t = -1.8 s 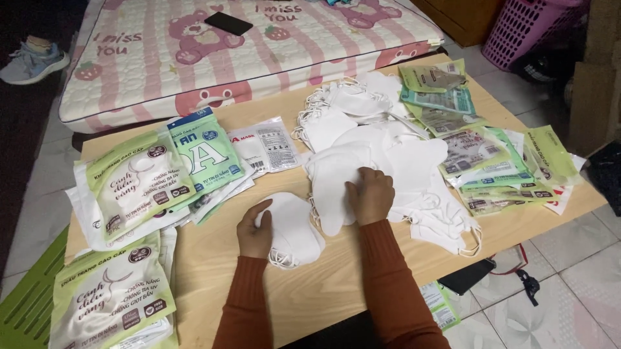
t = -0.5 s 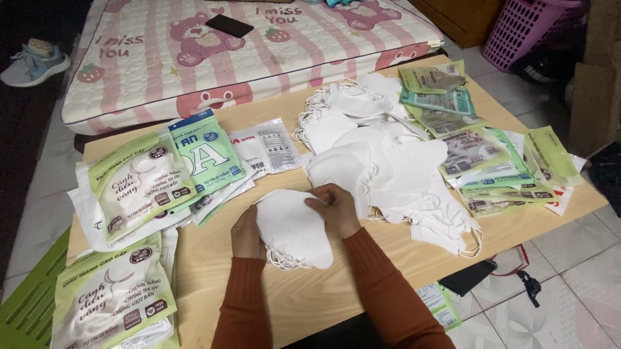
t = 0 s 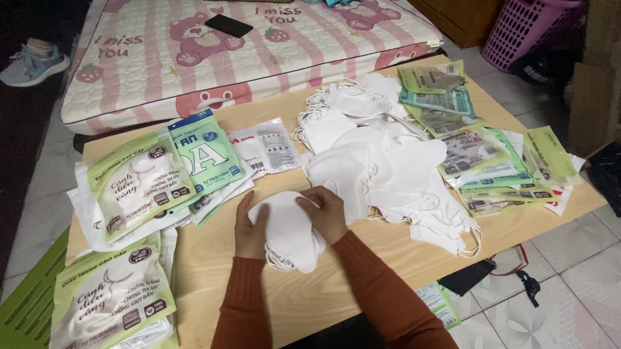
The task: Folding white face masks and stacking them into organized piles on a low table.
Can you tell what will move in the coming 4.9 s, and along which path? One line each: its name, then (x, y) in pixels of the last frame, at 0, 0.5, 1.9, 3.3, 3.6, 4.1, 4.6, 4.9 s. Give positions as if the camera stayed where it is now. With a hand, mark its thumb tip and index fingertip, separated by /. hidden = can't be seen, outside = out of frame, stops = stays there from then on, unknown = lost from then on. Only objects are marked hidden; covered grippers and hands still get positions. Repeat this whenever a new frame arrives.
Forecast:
white face mask: (336, 176) (331, 185) (294, 226) hidden hidden hidden hidden hidden
white face mask: hidden hidden (331, 183) (295, 225) (294, 228) hidden hidden hidden
white face mask: hidden hidden hidden (331, 185) (331, 186) (292, 221) (294, 217) (291, 212)
white face mask: hidden hidden hidden hidden hidden (335, 169) (331, 181) (331, 179)
left hand: (258, 206)/(253, 195) (271, 215)/(273, 205) (269, 213)/(262, 198) (270, 210)/(270, 210) (270, 210)/(271, 210) (269, 209)/(268, 206) (269, 206)/(265, 201) (260, 208)/(257, 196)
right hand: (298, 199)/(304, 195) (349, 177)/(357, 162) (349, 168)/(350, 166) (346, 182)/(353, 170) (348, 176)/(352, 172) (311, 191)/(315, 185) (347, 173)/(352, 168) (358, 166)/(366, 159)

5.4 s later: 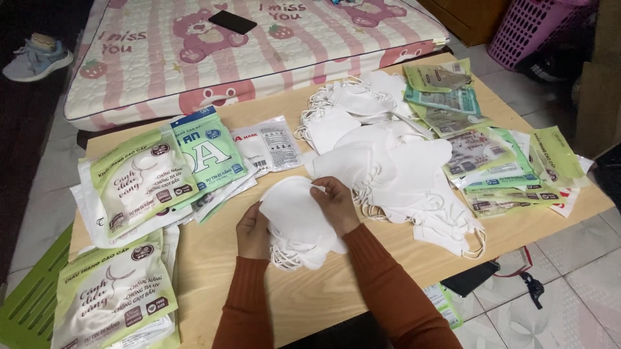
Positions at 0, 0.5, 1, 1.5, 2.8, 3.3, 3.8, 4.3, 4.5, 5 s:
white face mask: (339, 166) (329, 184) (291, 214) (298, 220) (294, 215) (313, 195) (334, 185) (342, 178) stops
white face mask: hidden hidden (338, 168) (333, 178) (266, 214) (257, 214) (258, 212) (266, 217) (272, 217) (249, 221)
left hand: (260, 211)/(265, 201) (258, 207)/(265, 202) (262, 206)/(264, 200) (273, 212)/(275, 201) (235, 209)/(244, 201) (227, 209)/(235, 200) (236, 208)/(239, 197) (253, 208)/(246, 193) (246, 207)/(242, 201) (221, 211)/(219, 206)
right hand: (311, 190)/(313, 185) (352, 171)/(352, 170) (309, 190)/(312, 187) (349, 173)/(355, 161) (296, 216)/(299, 184) (311, 201)/(326, 166) (340, 174)/(347, 159) (288, 218)/(289, 201) (300, 218)/(298, 205) (322, 199)/(318, 189)

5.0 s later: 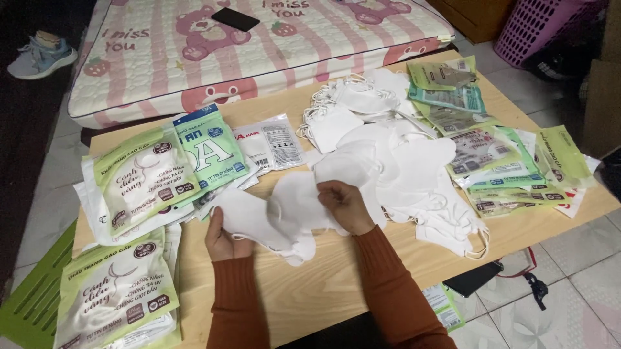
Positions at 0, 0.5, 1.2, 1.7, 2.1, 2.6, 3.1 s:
white face mask: (247, 219) (264, 219) (235, 227) (247, 226) (256, 222) (278, 228) (282, 227)
white face mask: (301, 202) (279, 201) (238, 225) (250, 224) (259, 220) hidden hidden
white face mask: hidden hidden (278, 220) (285, 223) (310, 181) (280, 219) (283, 219)
left hand: (219, 210)/(217, 204) (231, 205)/(237, 203) (218, 210)/(194, 195) (226, 211)/(224, 203) (228, 212)/(227, 202) (249, 208)/(256, 203) (253, 209)/(257, 207)
right hand: (321, 198)/(317, 188) (305, 199)/(306, 192) (289, 221)/(296, 199) (295, 211)/(300, 200) (331, 179)/(332, 172) (296, 205)/(301, 190) (310, 193)/(308, 187)

